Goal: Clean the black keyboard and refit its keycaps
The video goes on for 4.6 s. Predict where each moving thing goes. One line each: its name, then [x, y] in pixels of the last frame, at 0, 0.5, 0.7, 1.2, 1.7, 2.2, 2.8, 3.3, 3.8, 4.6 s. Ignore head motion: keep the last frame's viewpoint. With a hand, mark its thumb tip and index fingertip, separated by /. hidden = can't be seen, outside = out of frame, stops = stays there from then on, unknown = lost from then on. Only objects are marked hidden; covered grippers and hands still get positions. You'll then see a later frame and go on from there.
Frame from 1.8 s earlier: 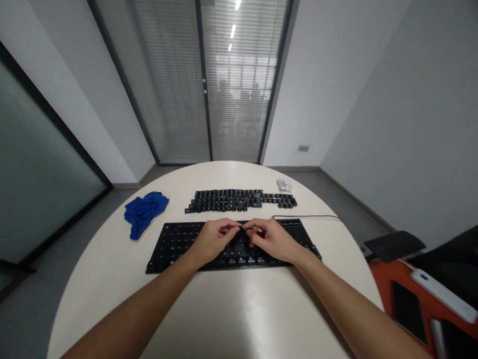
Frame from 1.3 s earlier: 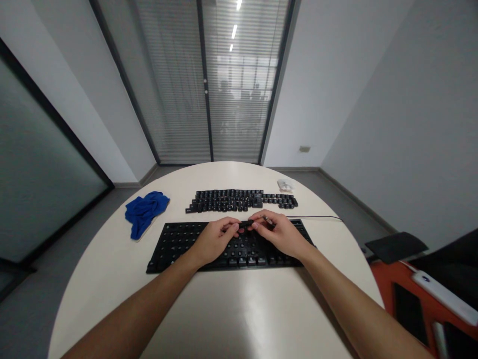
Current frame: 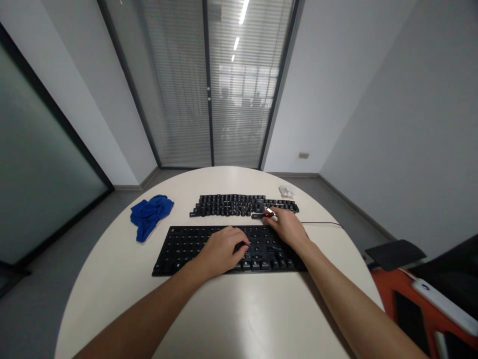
long black keycap: [258, 215] [257, 213] [257, 214] [258, 214] [248, 228] [259, 215] [256, 215] [249, 235] [250, 242] [249, 241]
metal keycap puller: [270, 213] [268, 211] [268, 212] [272, 213] [264, 222] [272, 215] [269, 216] [267, 219] [264, 212] [257, 215]
left hand: [246, 247]/[249, 247] [246, 246]/[249, 247] [246, 246]/[250, 247] [242, 235]/[245, 228] [243, 230]/[245, 219] [244, 241]/[247, 239] [241, 234]/[246, 223] [244, 237]/[246, 233] [246, 245]/[249, 241] [246, 243]/[249, 240]
right hand: [265, 218]/[265, 215] [265, 217]/[265, 214] [265, 216]/[265, 214] [266, 216]/[266, 215] [257, 229]/[255, 229] [269, 217]/[270, 217] [265, 218]/[265, 218] [261, 220]/[263, 225] [266, 218]/[267, 220] [261, 222]/[265, 224]

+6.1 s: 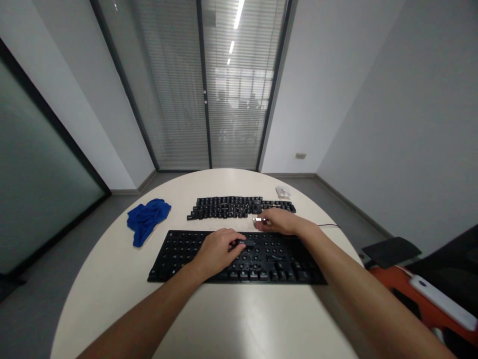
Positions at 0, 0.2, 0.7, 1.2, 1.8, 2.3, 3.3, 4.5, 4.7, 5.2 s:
long black keycap: [247, 242] [247, 242] [243, 239] [237, 222] [236, 223] [239, 226] [240, 234] [240, 238] stops
metal keycap puller: [259, 220] [261, 221] [262, 218] [265, 220] [265, 228] [267, 228] [263, 233] [266, 239] [265, 239] hidden
left hand: [243, 245]/[246, 241] [243, 245]/[246, 241] [242, 241]/[245, 237] [233, 224]/[236, 221] [235, 220]/[237, 231] [236, 223]/[239, 233] [240, 227]/[245, 235] [239, 229]/[245, 235] [239, 230]/[245, 238] [239, 230]/[244, 240]
right hand: [262, 228]/[261, 229] [261, 227]/[263, 229] [264, 224]/[266, 226] [259, 225]/[255, 229] [254, 232]/[250, 236] [253, 231]/[250, 235] [249, 236]/[246, 236] [251, 240]/[245, 240] stops

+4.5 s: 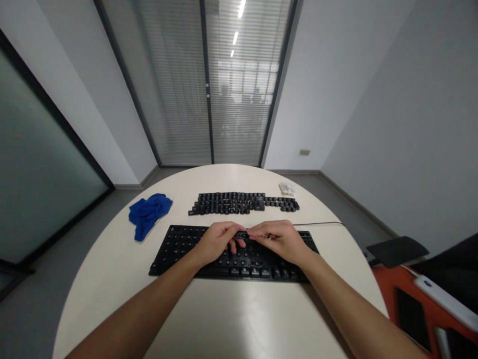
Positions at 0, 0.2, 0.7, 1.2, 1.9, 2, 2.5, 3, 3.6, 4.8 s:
metal keycap puller: [269, 236] [268, 237] hidden hidden [262, 250] [262, 250] [263, 250] [269, 237] [264, 230] [265, 230]
left hand: [241, 225]/[248, 232] [241, 226]/[247, 234] [242, 227]/[247, 237] [243, 226]/[246, 237] [241, 234]/[248, 235] [242, 231]/[248, 236] [246, 234]/[249, 236] [242, 229]/[248, 227] stops
right hand: [254, 237]/[247, 237] [254, 239]/[247, 238] [255, 241]/[244, 239] [253, 241]/[242, 238] [258, 241]/[246, 241] [258, 241]/[246, 241] [261, 242]/[243, 241] [257, 237]/[248, 231] [256, 234]/[247, 225] [256, 232]/[249, 226]

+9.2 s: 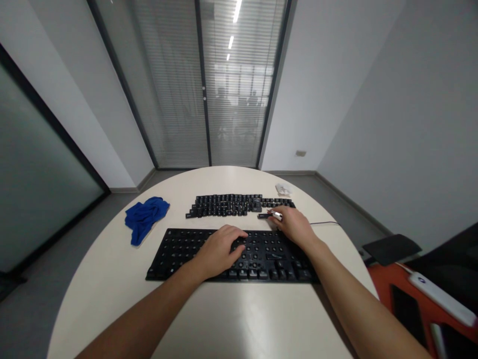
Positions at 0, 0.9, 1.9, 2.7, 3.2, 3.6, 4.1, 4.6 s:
long black keycap: [264, 215] [254, 213] stops
metal keycap puller: [274, 214] [262, 211] [258, 210] [275, 213] [276, 235] [276, 239] [278, 240] [271, 234]
small black keycap: hidden hidden hidden hidden hidden hidden [273, 251] [267, 243]
left hand: [242, 246]/[249, 238] [243, 251]/[248, 247] [245, 251]/[247, 246] [240, 250]/[242, 246] stops
right hand: [271, 217]/[269, 212] [261, 215]/[259, 212] [260, 216]/[257, 212] [272, 201]/[266, 212] [266, 234]/[277, 238] [263, 249]/[271, 251] [272, 241]/[272, 246] [269, 220]/[272, 225]

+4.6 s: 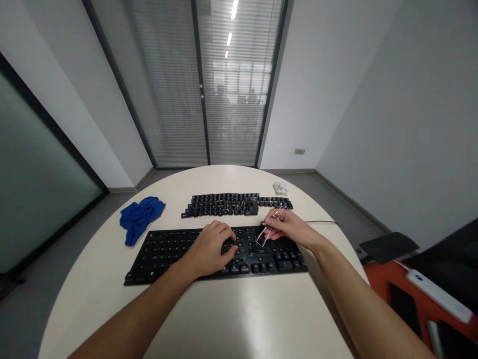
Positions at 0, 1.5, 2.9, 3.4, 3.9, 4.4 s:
metal keycap puller: [265, 233] [249, 233] [241, 247] [255, 230] [250, 231] [239, 230]
small black keycap: [261, 242] [241, 236] [236, 233] [239, 231] stops
left hand: [235, 247]/[235, 243] [242, 238]/[242, 233] [237, 233]/[239, 231] [238, 230]/[237, 227] [241, 232]/[242, 231] [241, 232]/[241, 227]
right hand: [263, 220]/[266, 224] [255, 239]/[252, 235] [252, 246]/[247, 247] [242, 238]/[242, 229] [243, 238]/[239, 231] [241, 239]/[240, 234]

